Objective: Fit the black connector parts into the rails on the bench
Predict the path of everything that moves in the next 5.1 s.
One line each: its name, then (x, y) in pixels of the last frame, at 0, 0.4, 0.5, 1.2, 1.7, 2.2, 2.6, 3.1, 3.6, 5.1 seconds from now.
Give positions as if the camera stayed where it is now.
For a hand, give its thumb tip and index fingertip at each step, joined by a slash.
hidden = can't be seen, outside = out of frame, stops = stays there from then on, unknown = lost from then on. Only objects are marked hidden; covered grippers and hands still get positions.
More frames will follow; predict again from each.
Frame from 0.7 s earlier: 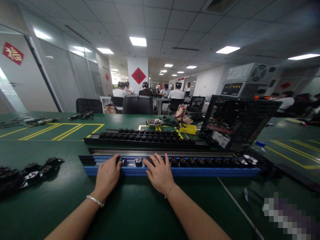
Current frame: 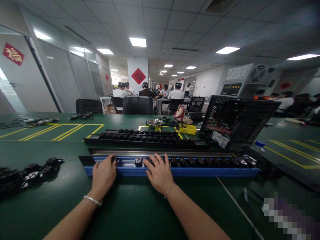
black socket connector module: (115, 162) (114, 162) (114, 162) (112, 162) (109, 162) (107, 161) (106, 161) (103, 160) (99, 161) (80, 160)
left hand: (114, 161)/(113, 155) (113, 161)/(112, 155) (113, 161)/(111, 156) (111, 161)/(110, 156) (107, 160)/(106, 155) (106, 160)/(106, 156) (107, 160)/(106, 155) (103, 160)/(102, 155) (99, 160)/(98, 155) (80, 159)/(79, 157)

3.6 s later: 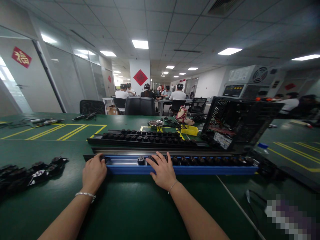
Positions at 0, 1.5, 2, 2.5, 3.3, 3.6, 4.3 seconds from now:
black socket connector module: (103, 160) (85, 159) hidden hidden hidden hidden hidden
left hand: (103, 159)/(102, 154) (85, 158)/(83, 156) unknown

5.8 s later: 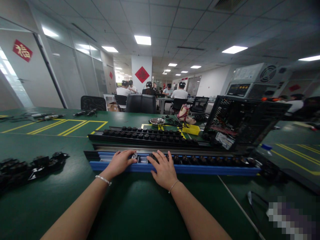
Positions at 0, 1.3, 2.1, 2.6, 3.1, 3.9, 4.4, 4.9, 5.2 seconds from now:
black socket connector module: (135, 158) (130, 158) (127, 158) (125, 157) (123, 157) (121, 157) (118, 157) stops
left hand: (135, 159)/(136, 152) (130, 160)/(132, 153) (128, 160)/(129, 152) (126, 159)/(127, 151) (124, 159)/(126, 152) (120, 159)/(123, 152) (119, 159)/(121, 152) (118, 159)/(120, 152) (120, 159)/(114, 157)

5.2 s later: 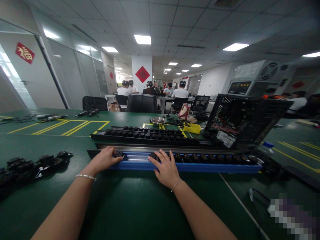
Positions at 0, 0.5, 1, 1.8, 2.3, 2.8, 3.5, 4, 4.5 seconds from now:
black socket connector module: (119, 155) (119, 154) (118, 154) (117, 155) (111, 155) (106, 155) (102, 155) (98, 155) (94, 155)
left hand: (122, 157)/(116, 155) (123, 155)/(118, 154) (123, 155)/(119, 154) (120, 155)/(116, 155) (115, 154)/(110, 155) (110, 154)/(106, 153) (106, 154)/(102, 152) (103, 154)/(100, 154) (100, 154)/(95, 154)

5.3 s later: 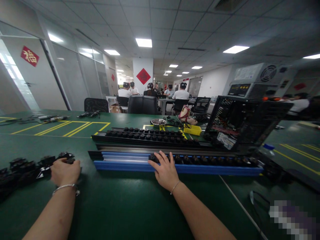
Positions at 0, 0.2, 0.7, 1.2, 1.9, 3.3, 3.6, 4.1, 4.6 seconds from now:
black socket connector module: (70, 162) (67, 165) (66, 169) stops
black socket connector module: (153, 157) (153, 157) (153, 157) (151, 158) (149, 158) (144, 158) (144, 158) (142, 158) (140, 158)
left hand: (80, 161)/(71, 159) (75, 166)/(68, 164) (104, 149)/(99, 143) (151, 159)/(151, 151) (150, 159)/(149, 153) (144, 158)/(145, 152) (143, 158)/(144, 152) (142, 158)/(143, 152) (139, 158)/(141, 153)
right hand: (155, 170)/(148, 161) (155, 170)/(148, 161) (155, 169)/(148, 162) (155, 168)/(150, 162) (155, 167)/(153, 166) stops

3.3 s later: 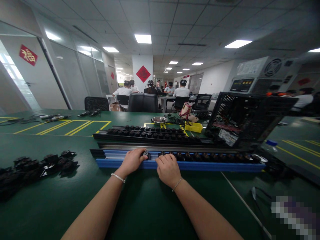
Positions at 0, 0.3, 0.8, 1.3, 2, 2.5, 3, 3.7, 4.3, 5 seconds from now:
black socket connector module: (146, 155) (145, 156) (144, 156) (142, 156) (140, 156) (137, 155) (135, 155) (133, 155) (131, 155) (127, 155)
left hand: (145, 156)/(146, 150) (144, 156)/(146, 150) (143, 156)/(144, 150) (141, 156)/(142, 151) (139, 156)/(141, 150) (137, 156)/(139, 150) (136, 156)/(137, 150) (133, 156)/(135, 150) (131, 156)/(132, 150) (127, 155)/(129, 150)

